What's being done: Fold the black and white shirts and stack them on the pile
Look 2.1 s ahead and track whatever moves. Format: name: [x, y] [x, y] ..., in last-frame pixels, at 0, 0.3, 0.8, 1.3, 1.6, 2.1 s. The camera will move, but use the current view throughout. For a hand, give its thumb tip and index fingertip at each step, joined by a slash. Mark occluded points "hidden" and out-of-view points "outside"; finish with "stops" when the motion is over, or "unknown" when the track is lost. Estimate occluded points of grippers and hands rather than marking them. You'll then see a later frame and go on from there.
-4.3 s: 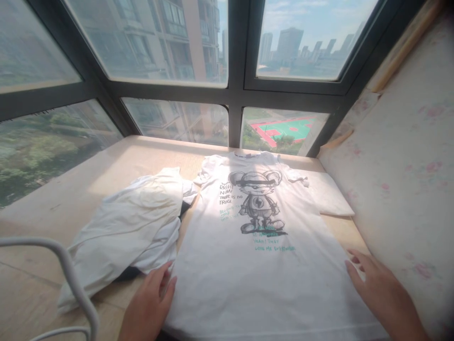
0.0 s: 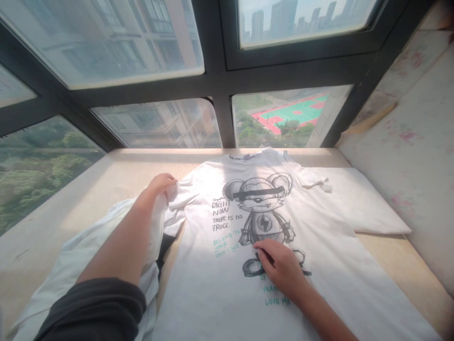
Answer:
white T-shirt with cartoon mouse print: hidden [269, 250] [269, 251] [270, 252] [271, 252] [278, 254]

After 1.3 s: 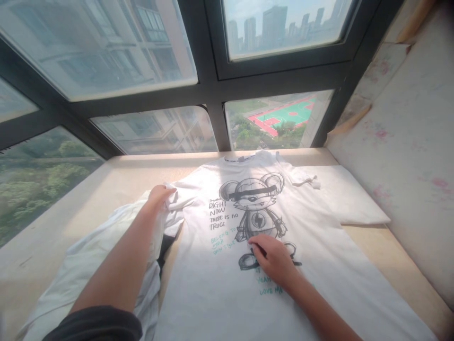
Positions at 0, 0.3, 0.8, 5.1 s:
white T-shirt with cartoon mouse print: [266, 248] [267, 249] [273, 250] [281, 270]
right hand: [256, 245]/[248, 246] [256, 245]/[248, 245] [256, 245]/[248, 245] [225, 194]/[223, 185]

